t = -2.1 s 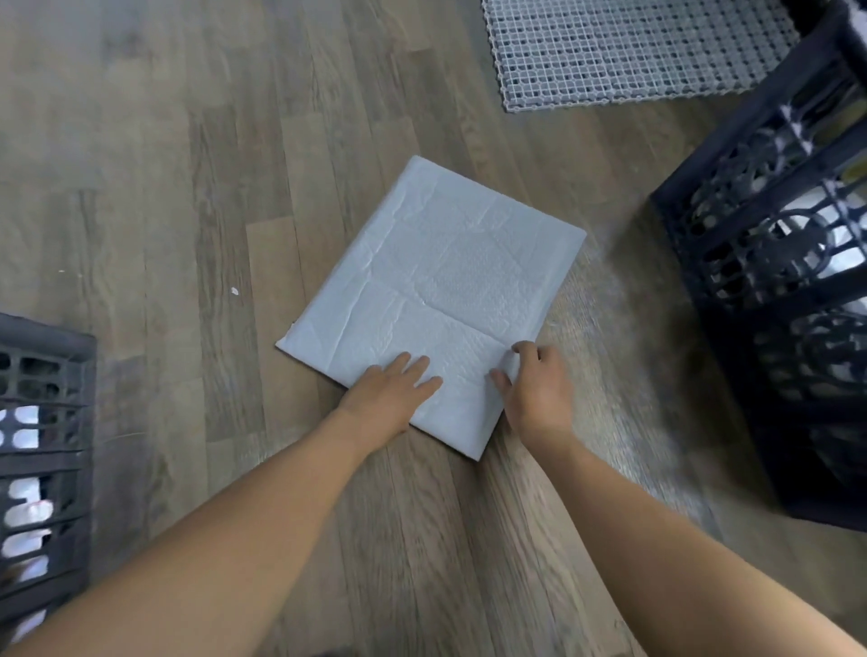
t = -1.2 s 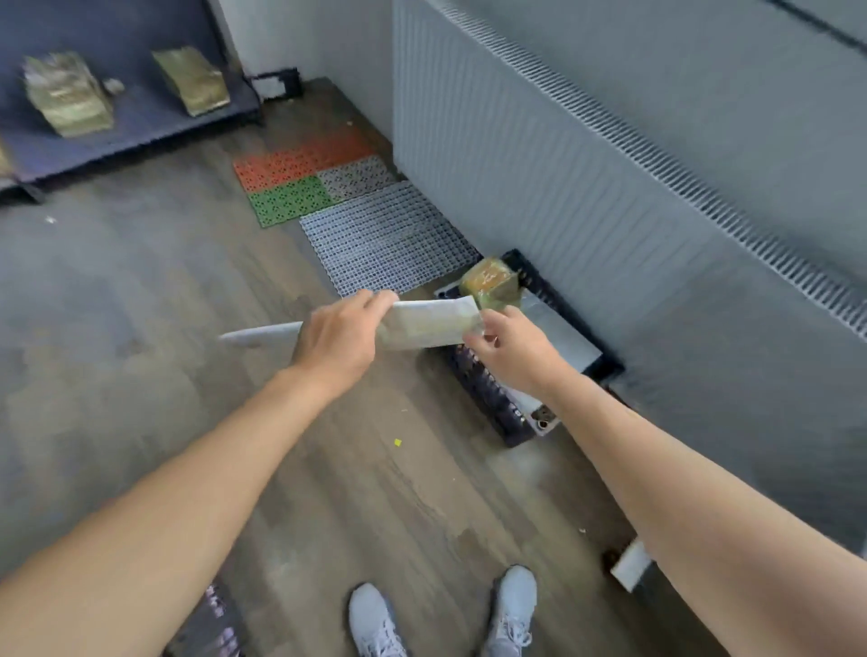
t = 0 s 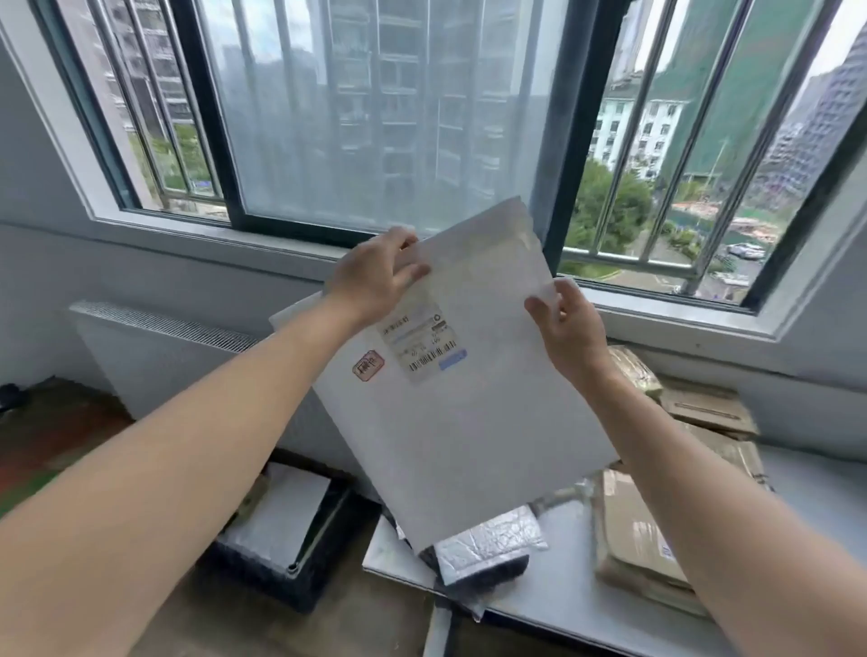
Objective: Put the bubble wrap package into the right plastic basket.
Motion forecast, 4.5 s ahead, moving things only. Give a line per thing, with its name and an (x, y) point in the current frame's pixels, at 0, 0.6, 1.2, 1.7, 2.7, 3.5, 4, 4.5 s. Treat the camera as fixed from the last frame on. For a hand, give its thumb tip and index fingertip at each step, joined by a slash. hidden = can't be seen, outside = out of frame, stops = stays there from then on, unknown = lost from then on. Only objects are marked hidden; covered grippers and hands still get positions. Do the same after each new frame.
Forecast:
large white bubble mailer: (454, 379) (538, 406) (545, 318) (566, 314) (595, 351) (615, 316) (614, 314) (642, 326)
left hand: (427, 262)/(414, 245) (478, 288)/(475, 239) (500, 295)/(512, 280) (503, 341)/(510, 324) (519, 381)/(499, 338) (515, 347)/(492, 296) (515, 339)/(488, 283) (541, 350)/(537, 299)
right hand: (527, 298)/(538, 298) (540, 307)/(550, 293) (608, 300)/(626, 271) (608, 363)/(631, 374) (701, 375)/(723, 349) (677, 386)/(749, 315) (679, 378)/(765, 310) (712, 391)/(828, 329)

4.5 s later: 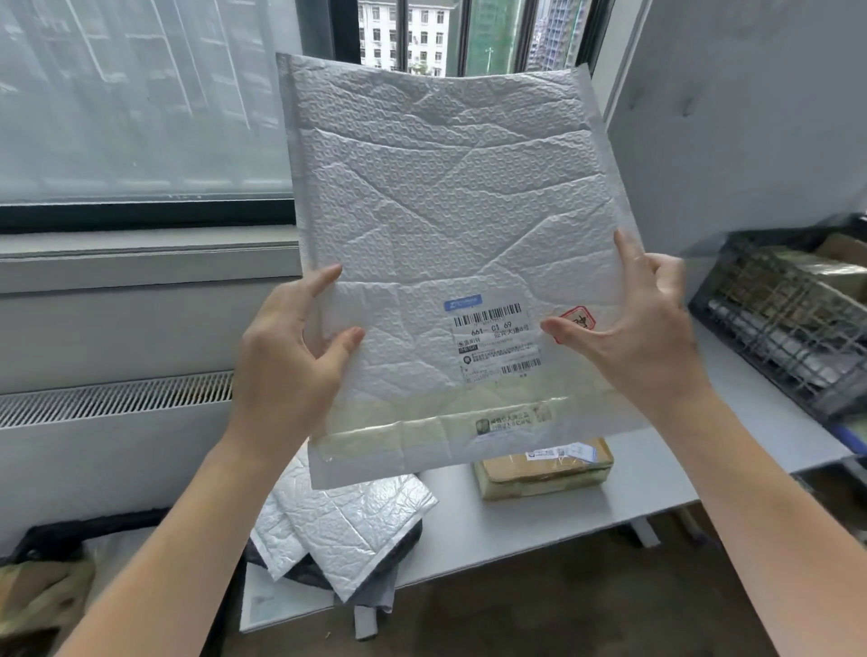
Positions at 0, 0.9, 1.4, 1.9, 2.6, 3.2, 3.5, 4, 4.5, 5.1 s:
large white bubble mailer: (463, 271) outside outside outside outside outside outside outside stops
left hand: (359, 333)/(335, 268) outside outside outside outside outside outside outside/(861, 300) outside outside/(851, 288)
right hand: (543, 322)/(622, 231) outside outside outside outside outside outside outside outside outside

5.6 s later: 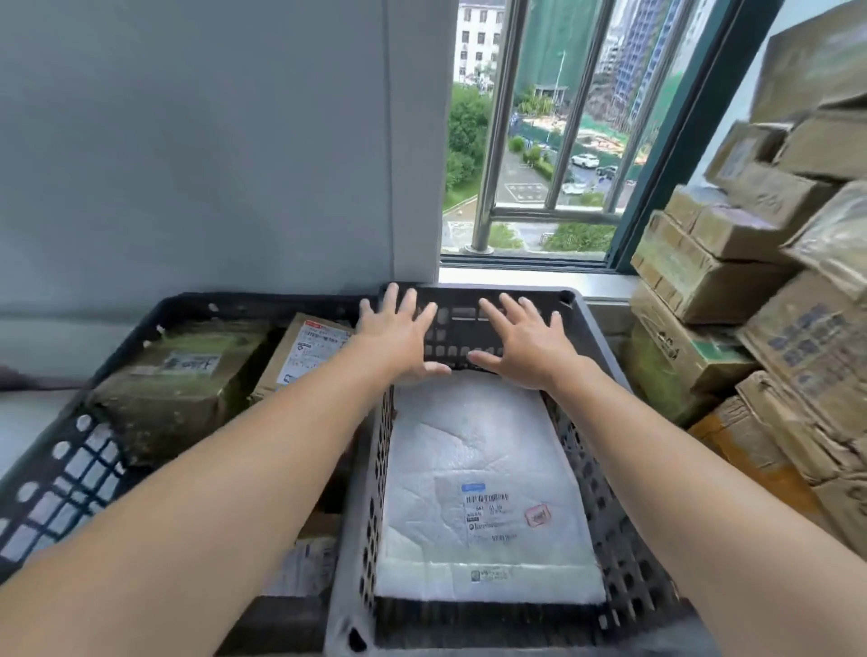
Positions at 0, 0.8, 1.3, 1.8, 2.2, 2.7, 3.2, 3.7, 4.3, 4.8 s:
left hand: (451, 366)/(431, 295) outside outside outside outside outside outside outside outside outside
right hand: (469, 351)/(482, 295) outside outside outside outside outside outside outside outside outside

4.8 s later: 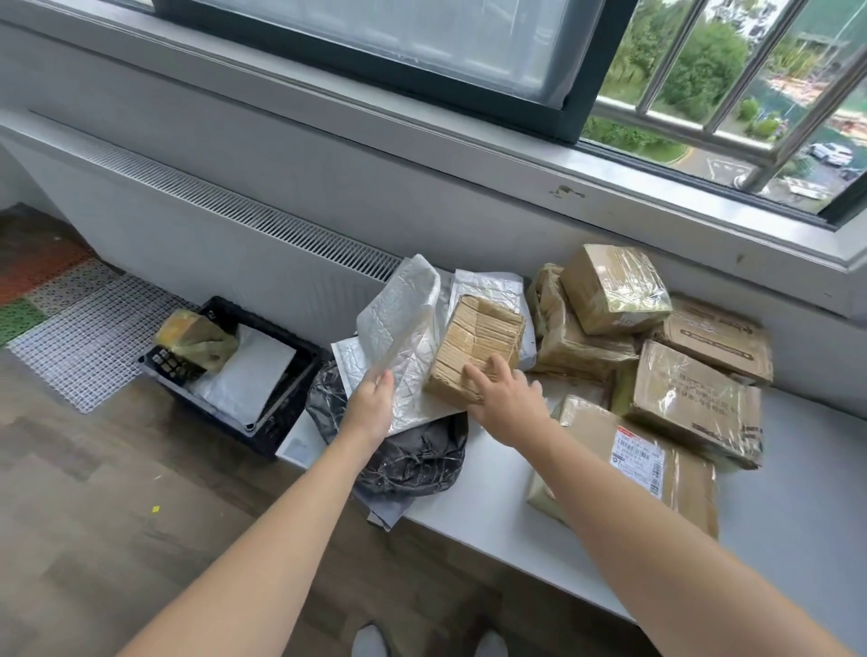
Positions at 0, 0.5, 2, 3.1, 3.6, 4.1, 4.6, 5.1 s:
medium white bubble mailer with red sticker: (400, 318) (464, 310) (627, 321) (802, 229) outside outside outside outside
small ribbed cardboard box: (475, 350) (480, 369) stops
left hand: (386, 368)/(399, 362) (416, 345)/(451, 309) (587, 228)/(562, 122) (710, 256)/(619, 97) (796, 254)/(728, 61) (843, 250)/(782, 45) outside/(865, 87) outside
right hand: (469, 403)/(470, 361) (508, 328)/(507, 276) (652, 256)/(663, 246) outside outside outside outside unknown

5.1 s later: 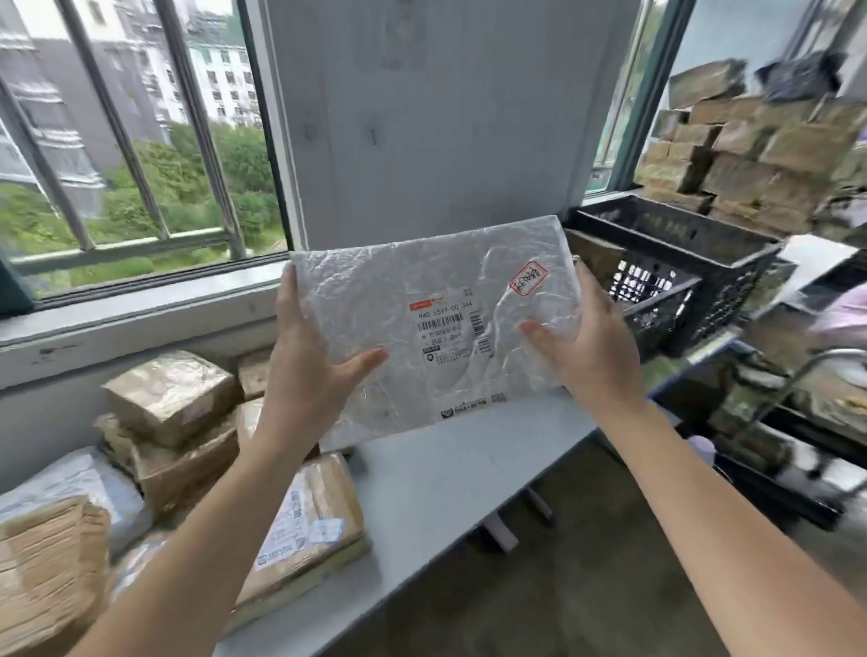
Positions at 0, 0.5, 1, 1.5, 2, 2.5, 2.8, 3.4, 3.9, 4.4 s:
medium white bubble mailer with red sticker: (440, 329) (758, 260) (749, 192) (686, 176) (707, 201) (646, 261) (636, 272) (628, 273) (665, 249) hidden
left hand: (390, 352)/(291, 259) (670, 285)/(610, 212) (672, 202)/(622, 167) (658, 175)/(653, 163) (695, 220)/(665, 209) (647, 280)/(620, 267) (647, 296)/(614, 273) (628, 293)/(602, 276) (649, 222)/(629, 199) (628, 228)/(600, 193)
right hand: (519, 320)/(581, 260) (772, 267)/(818, 226) (774, 184)/(792, 155) (726, 145)/(725, 146) (681, 199)/(682, 186) (638, 266)/(631, 259) (641, 287)/(619, 268) (633, 284)/(612, 270) (645, 223)/(632, 203) (624, 229)/(603, 198)

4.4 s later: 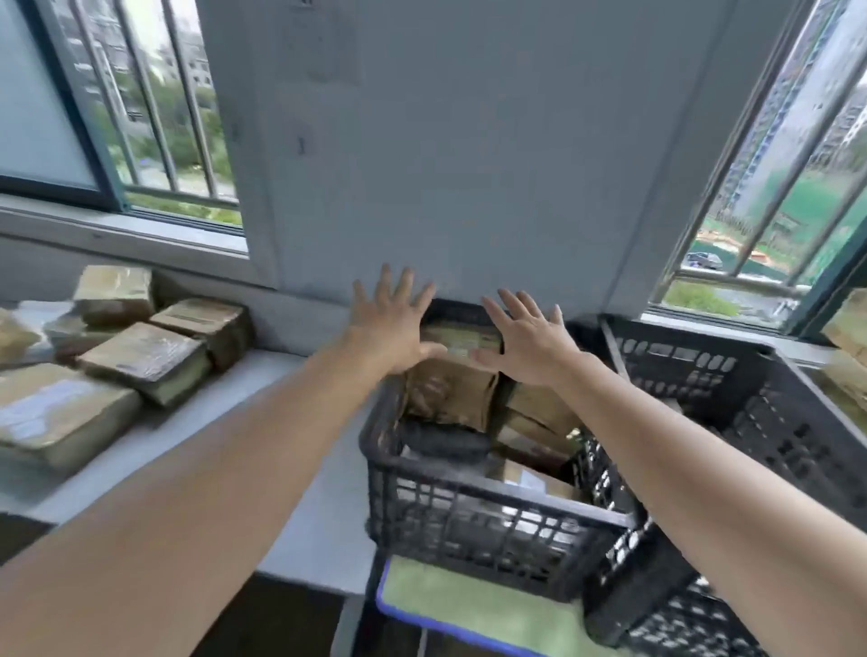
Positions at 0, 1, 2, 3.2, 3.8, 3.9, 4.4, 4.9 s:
small ribbed cardboard box: (11, 336) (11, 336) (11, 336) outside outside stops
left hand: (447, 342)/(432, 273) (25, 376)/outside outside outside outside outside outside outside
right hand: (469, 346)/(485, 291) (72, 366)/(97, 321) outside outside outside outside outside outside

